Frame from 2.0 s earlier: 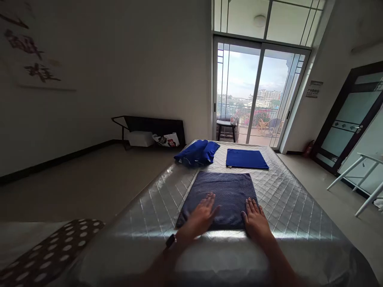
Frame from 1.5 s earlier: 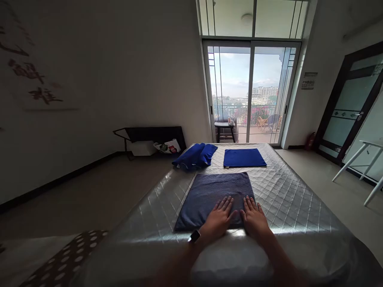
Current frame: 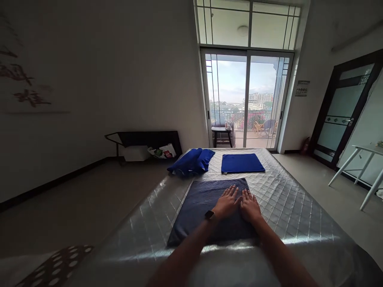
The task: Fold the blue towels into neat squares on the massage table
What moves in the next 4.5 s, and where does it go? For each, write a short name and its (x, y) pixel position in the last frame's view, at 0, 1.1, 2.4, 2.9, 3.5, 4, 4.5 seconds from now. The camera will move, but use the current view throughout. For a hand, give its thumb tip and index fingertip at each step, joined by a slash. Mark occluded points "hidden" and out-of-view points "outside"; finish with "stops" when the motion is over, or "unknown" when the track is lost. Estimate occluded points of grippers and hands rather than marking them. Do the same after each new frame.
left hand: (240, 200)/(238, 191) (211, 191)/(203, 186) (204, 180)/(198, 176) (207, 205)/(204, 196) (191, 215)/(185, 203) (234, 220)/(236, 207) (192, 221)/(194, 205)
right hand: (241, 200)/(243, 191) (237, 185)/(241, 179) (237, 188)/(241, 182) (237, 187)/(239, 179) (237, 213)/(241, 202) (235, 220)/(239, 207) (236, 218)/(240, 205)

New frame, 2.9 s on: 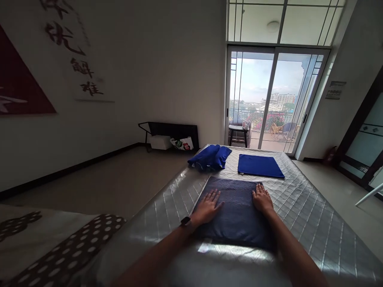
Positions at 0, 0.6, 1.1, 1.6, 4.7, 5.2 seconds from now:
grey-blue towel: (233, 209) (233, 209) (233, 209) (233, 209) hidden (275, 118)
left hand: (223, 203)/(220, 193) (207, 210)/(202, 197) (249, 225)/(252, 211) (208, 217)/(210, 201) unknown
right hand: (254, 190)/(256, 182) (253, 218)/(257, 207) (251, 225)/(255, 212) (253, 223)/(256, 210) unknown

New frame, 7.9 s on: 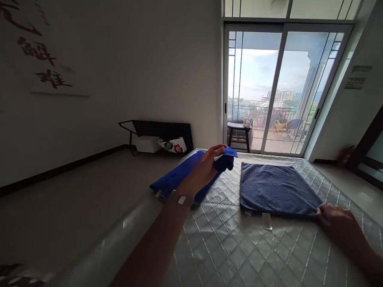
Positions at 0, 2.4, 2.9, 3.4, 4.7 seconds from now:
royal blue towel: (220, 162) hidden hidden outside outside

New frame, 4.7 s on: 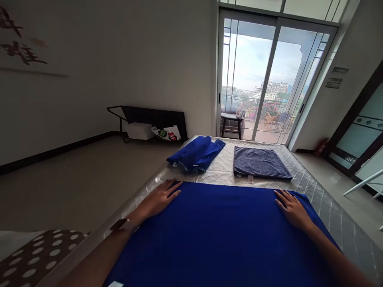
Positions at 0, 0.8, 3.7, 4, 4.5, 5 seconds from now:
right hand: (275, 199)/(273, 190) (287, 192)/(286, 188) (220, 197)/(224, 185) unknown

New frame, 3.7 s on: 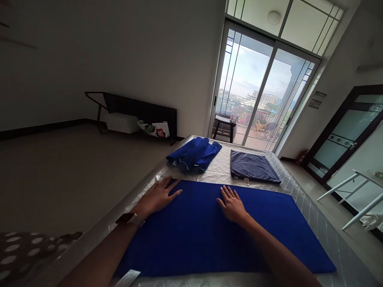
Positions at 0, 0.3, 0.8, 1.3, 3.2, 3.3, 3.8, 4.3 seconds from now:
royal blue towel: (221, 223) (221, 223) (221, 223) (221, 223) (221, 223) (221, 223) (221, 223) (248, 222)
left hand: (181, 190)/(179, 179) (181, 191)/(179, 179) (181, 190)/(179, 179) (180, 190)/(179, 179) (189, 188)/(184, 176) (192, 188)/(189, 178) (186, 192)/(187, 182) (186, 191)/(188, 182)

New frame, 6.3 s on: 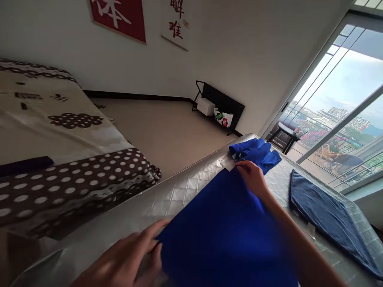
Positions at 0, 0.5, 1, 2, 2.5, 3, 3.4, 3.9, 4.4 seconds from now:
royal blue towel: (224, 233) (223, 228) (224, 231) hidden outside (261, 257) (271, 271) outside hidden
right hand: (238, 166)/(235, 165) (227, 171)/(224, 170) (228, 168)/(228, 169) unknown

